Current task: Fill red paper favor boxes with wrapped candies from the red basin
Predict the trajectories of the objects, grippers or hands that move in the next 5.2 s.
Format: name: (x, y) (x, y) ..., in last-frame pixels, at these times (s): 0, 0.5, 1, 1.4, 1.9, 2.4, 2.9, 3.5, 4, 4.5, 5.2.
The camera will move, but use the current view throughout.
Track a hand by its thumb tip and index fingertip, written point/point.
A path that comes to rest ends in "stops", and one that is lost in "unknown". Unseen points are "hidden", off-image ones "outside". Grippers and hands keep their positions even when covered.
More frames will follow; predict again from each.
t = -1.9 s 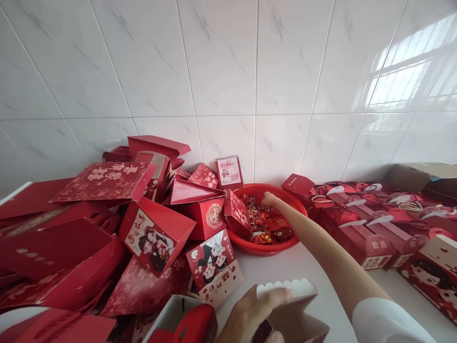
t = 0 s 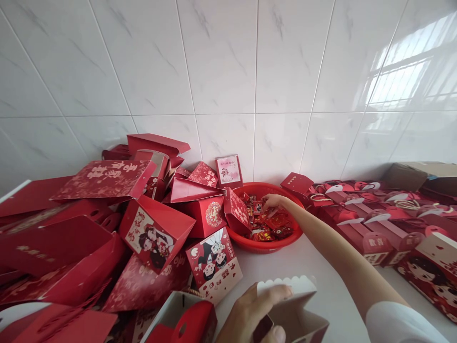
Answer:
red favor box with wedding couple picture and scalloped flap: (291, 314) (290, 319) (273, 310) (276, 305) (277, 312) (278, 316) (274, 317) (276, 319) outside (287, 333) (295, 329)
handful of red wrapped candies: hidden (265, 193) (285, 195) (281, 221) (270, 245) (279, 270) (277, 247) (276, 243) (312, 302) hidden hidden
left hand: (285, 327)/(287, 304) (277, 322)/(282, 284) (241, 278)/(258, 258) (269, 280)/(261, 249) (273, 286)/(262, 245) (273, 290)/(263, 248) (273, 290)/(262, 248) (274, 293)/(265, 249) outside/(304, 299) (286, 325)/(283, 267) (269, 284)/(259, 250)
right hand: (259, 214)/(259, 204) (263, 197)/(268, 189) (285, 200)/(288, 192) (285, 233)/(280, 217) (280, 252)/(273, 240) (287, 266)/(277, 265) (278, 257)/(264, 246) (264, 253)/(264, 243) (308, 336)/(306, 324) (299, 309)/(285, 278) (297, 285)/(299, 279)

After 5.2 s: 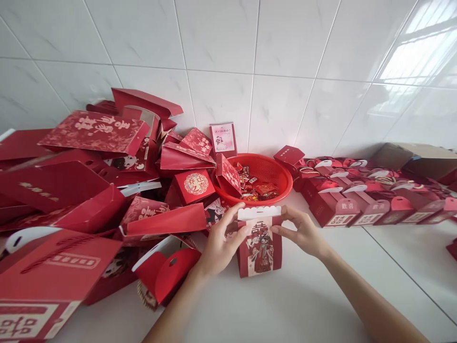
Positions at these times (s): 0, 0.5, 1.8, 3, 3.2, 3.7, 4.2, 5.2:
red favor box with wedding couple picture and scalloped flap: (259, 245) (263, 248) (402, 225) stops
red floral favor box with gold characters: (228, 174) (228, 174) (228, 174) (273, 191) (271, 223) (255, 247) (259, 250) (259, 248)
left hand: (248, 226)/(243, 204) (247, 230)/(249, 227) (273, 272)/(275, 278) (248, 251)/(253, 237) (239, 227)/(241, 215) (241, 226)/(246, 219) (249, 234)/(258, 229) (248, 234)/(259, 228)

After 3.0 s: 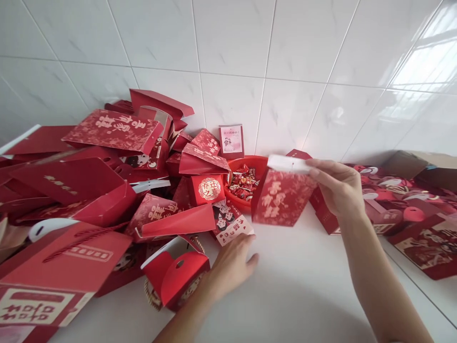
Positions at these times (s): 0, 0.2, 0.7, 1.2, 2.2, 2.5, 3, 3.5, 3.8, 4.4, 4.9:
red floral favor box with gold characters: (283, 194) (280, 227) (264, 251) (268, 254) stops
red and gold snack packet: hidden hidden hidden hidden hidden hidden hidden (265, 188) (266, 178) (241, 207) (224, 208)
left hand: (254, 254)/(259, 240) (246, 229)/(248, 217) (249, 228)/(254, 221) (257, 236)/(267, 232) (257, 237)/(268, 231) (257, 235)/(267, 231) (257, 235)/(267, 232) (257, 236)/(269, 230) (258, 236)/(267, 226) (244, 215)/(233, 191) (229, 209)/(232, 211)
right hand: (309, 170)/(305, 163) (303, 211)/(297, 199) (286, 226)/(277, 219) (270, 200)/(261, 186) (256, 204)/(252, 191) (261, 188)/(260, 174) (257, 205)/(252, 204) (262, 180)/(261, 184) (267, 169)/(266, 173) (250, 182)/(250, 179) (256, 207)/(254, 207)

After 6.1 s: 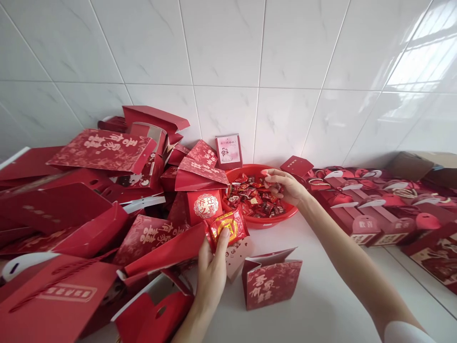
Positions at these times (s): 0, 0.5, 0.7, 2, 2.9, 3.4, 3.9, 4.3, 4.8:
red and gold snack packet: (226, 228) (228, 228) (228, 228) (228, 229) (229, 231) (228, 232) (229, 232) (227, 230) (238, 236)
handful of small red wrapped candies: hidden hidden hidden hidden hidden hidden (255, 196) (272, 190) (282, 233)
left hand: (225, 226)/(224, 224) (224, 227)/(224, 224) (226, 227)/(225, 225) (228, 227)/(228, 226) (230, 228)/(229, 226) (229, 228)/(229, 226) (228, 228)/(229, 225) (225, 228)/(223, 220) (255, 254)/(251, 233)
right hand: (265, 180)/(265, 176) (259, 206)/(258, 205) (261, 202)/(254, 202) (254, 195)/(261, 198) (260, 200)/(267, 201) (255, 202)/(260, 203) (257, 205)/(255, 204) (276, 190)/(271, 191) (290, 247)/(284, 234)

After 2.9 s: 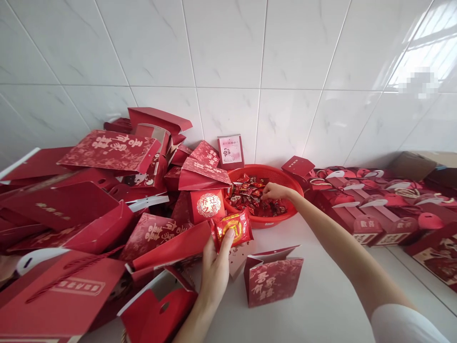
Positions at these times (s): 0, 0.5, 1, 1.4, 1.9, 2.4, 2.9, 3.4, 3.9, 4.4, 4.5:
red and gold snack packet: (231, 229) (230, 230) (231, 230) (230, 228) (240, 234) (243, 230) (247, 230) stops
handful of small red wrapped candies: hidden hidden (256, 196) (274, 189) (284, 231) (282, 217) (282, 233) (283, 222) hidden hidden hidden
left hand: (232, 226)/(232, 224) (231, 226)/(231, 224) (231, 226)/(232, 223) (227, 226)/(225, 219) (257, 251)/(253, 231) (257, 242)/(259, 232) (271, 254)/(264, 233) (271, 255)/(265, 235) stops
right hand: (262, 200)/(268, 201) (256, 202)/(261, 202) (258, 204)/(256, 203) (278, 189)/(273, 190) (291, 244)/(286, 232) (288, 221)/(286, 215) (278, 245)/(272, 241) (275, 200)/(270, 212) (266, 205)/(272, 219) (273, 206)/(271, 205) (262, 221)/(258, 203)

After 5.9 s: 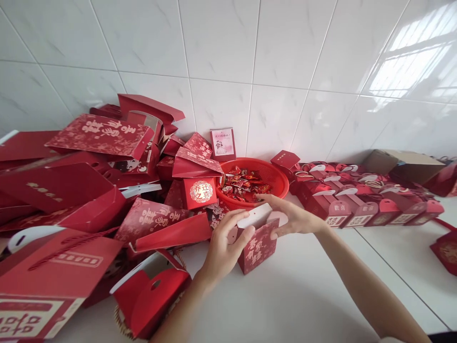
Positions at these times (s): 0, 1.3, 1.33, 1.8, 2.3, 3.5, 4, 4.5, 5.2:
red floral favor box with gold characters: (258, 243) (327, 243) (343, 240) (422, 234) stops
small red favor box with rope handle: (151, 293) (151, 293) (151, 293) (151, 293) (151, 293) (277, 229) (260, 239) (256, 246) (260, 242)
left hand: (251, 227)/(251, 216) (259, 240)/(261, 239) (258, 240)/(261, 240) (257, 241)/(263, 242) (249, 254)/(258, 254) (236, 244)/(242, 236) (255, 220)/(262, 220) (237, 220)/(257, 217) (252, 231)/(255, 221)
right hand: (269, 237)/(253, 197) (348, 236)/(354, 231) (367, 237)/(377, 231) unknown

